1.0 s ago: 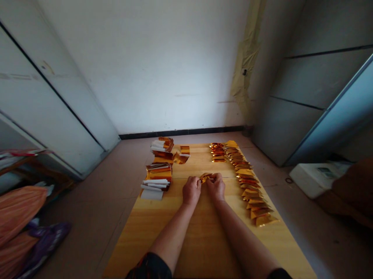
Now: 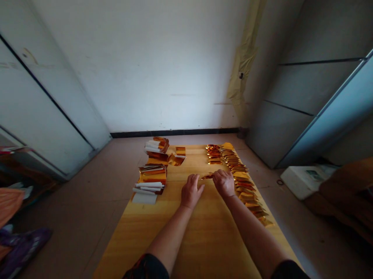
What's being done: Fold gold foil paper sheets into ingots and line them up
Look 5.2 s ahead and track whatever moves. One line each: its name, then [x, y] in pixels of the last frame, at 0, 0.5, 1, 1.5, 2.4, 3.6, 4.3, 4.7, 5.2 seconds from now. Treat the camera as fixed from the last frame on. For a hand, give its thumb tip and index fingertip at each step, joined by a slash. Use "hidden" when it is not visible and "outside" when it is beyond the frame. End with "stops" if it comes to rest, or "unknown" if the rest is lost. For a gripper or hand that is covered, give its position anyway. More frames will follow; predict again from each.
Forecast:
folded gold foil ingot: [209, 177] [214, 165] stops
gold foil sheet with white back: hidden hidden hidden hidden hidden hidden hidden [162, 182] [186, 189]
left hand: [200, 184]/[200, 177] [197, 185]/[197, 179] [197, 186]/[198, 181] [197, 186]/[198, 182] [196, 186]/[198, 183] [195, 187]/[199, 183] [153, 187]/[154, 194] [153, 184]/[155, 182] [177, 183]/[176, 182]
right hand: [215, 174]/[215, 178] [220, 166]/[220, 168] [222, 164]/[222, 166] [222, 163]/[221, 165] [219, 166]/[218, 166] [205, 180]/[207, 182] [203, 185]/[203, 186] [203, 185]/[203, 186] [211, 174]/[201, 172]

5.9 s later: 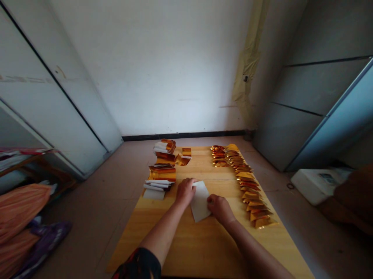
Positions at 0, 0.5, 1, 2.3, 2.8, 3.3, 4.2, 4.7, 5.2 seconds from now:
gold foil sheet with white back: [200, 201] [200, 201] [200, 202] [196, 193] [196, 193] [196, 192] [199, 191] stops
left hand: [193, 187]/[197, 182] [196, 207]/[200, 202] [192, 201]/[199, 202] [188, 200]/[195, 193] [188, 199]/[194, 190] [189, 197]/[194, 195] [193, 200]/[195, 191] [193, 200]/[194, 190] [191, 202]/[194, 190]
right hand: [211, 205]/[207, 203] [214, 214]/[205, 203] [212, 205]/[206, 204] [203, 184]/[204, 186] [203, 183]/[204, 185] [204, 183]/[206, 184] [201, 197]/[205, 182] [207, 196]/[208, 180] [217, 188]/[214, 179]

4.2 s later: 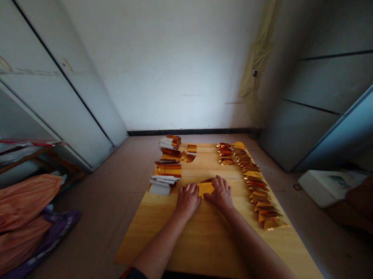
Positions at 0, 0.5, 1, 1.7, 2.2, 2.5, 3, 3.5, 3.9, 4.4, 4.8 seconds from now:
left hand: [199, 196]/[201, 188] [198, 196]/[200, 187] [196, 198]/[200, 187] [195, 199]/[199, 188] [202, 203]/[199, 189] [201, 200]/[200, 190] [199, 197]/[200, 191] [195, 186]/[198, 188] stops
right hand: [207, 194]/[211, 180] [213, 193]/[214, 178] [223, 186]/[221, 177] [209, 195]/[207, 195] [211, 188]/[209, 187] [210, 195]/[210, 189] [210, 195]/[207, 195] [211, 187]/[208, 185] [212, 186]/[210, 186] stops

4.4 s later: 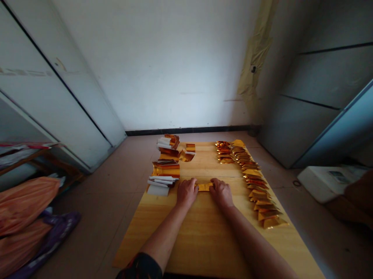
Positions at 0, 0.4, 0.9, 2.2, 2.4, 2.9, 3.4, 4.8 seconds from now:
left hand: [196, 186]/[196, 181] [197, 186]/[196, 181] [197, 186]/[196, 185] [201, 192]/[199, 190] [200, 192]/[199, 191] [198, 193]/[199, 191] [201, 194]/[200, 190] [202, 194]/[204, 189]

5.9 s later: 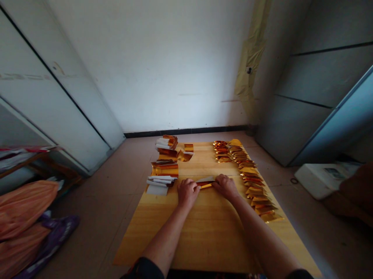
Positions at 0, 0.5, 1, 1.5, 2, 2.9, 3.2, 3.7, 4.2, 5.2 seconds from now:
left hand: [198, 186]/[198, 188] [199, 186]/[196, 187] [198, 186]/[196, 186] [200, 185]/[201, 187] [197, 191]/[201, 187] [195, 195]/[200, 191] [196, 194]/[199, 192] [196, 188]/[200, 186] [200, 192]/[200, 193] [196, 192]/[201, 190]
right hand: [214, 182]/[216, 184] [213, 182]/[216, 182] [213, 181]/[216, 181] [212, 183]/[210, 185] [204, 186]/[210, 184] [217, 184]/[213, 184] [215, 184]/[212, 184] [214, 187]/[212, 184] [215, 190]/[213, 192] [217, 190]/[211, 189]

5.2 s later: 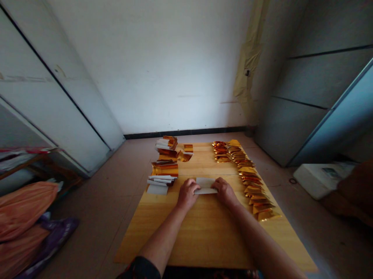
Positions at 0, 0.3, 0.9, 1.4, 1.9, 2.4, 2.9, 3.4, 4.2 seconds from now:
right hand: [216, 190]/[210, 189] [215, 191]/[211, 193] [214, 190]/[212, 190] [213, 187]/[209, 176] [211, 190]/[208, 189] [210, 189]/[209, 190] [211, 192]/[210, 194] [210, 196]/[205, 193] [213, 203]/[208, 193]

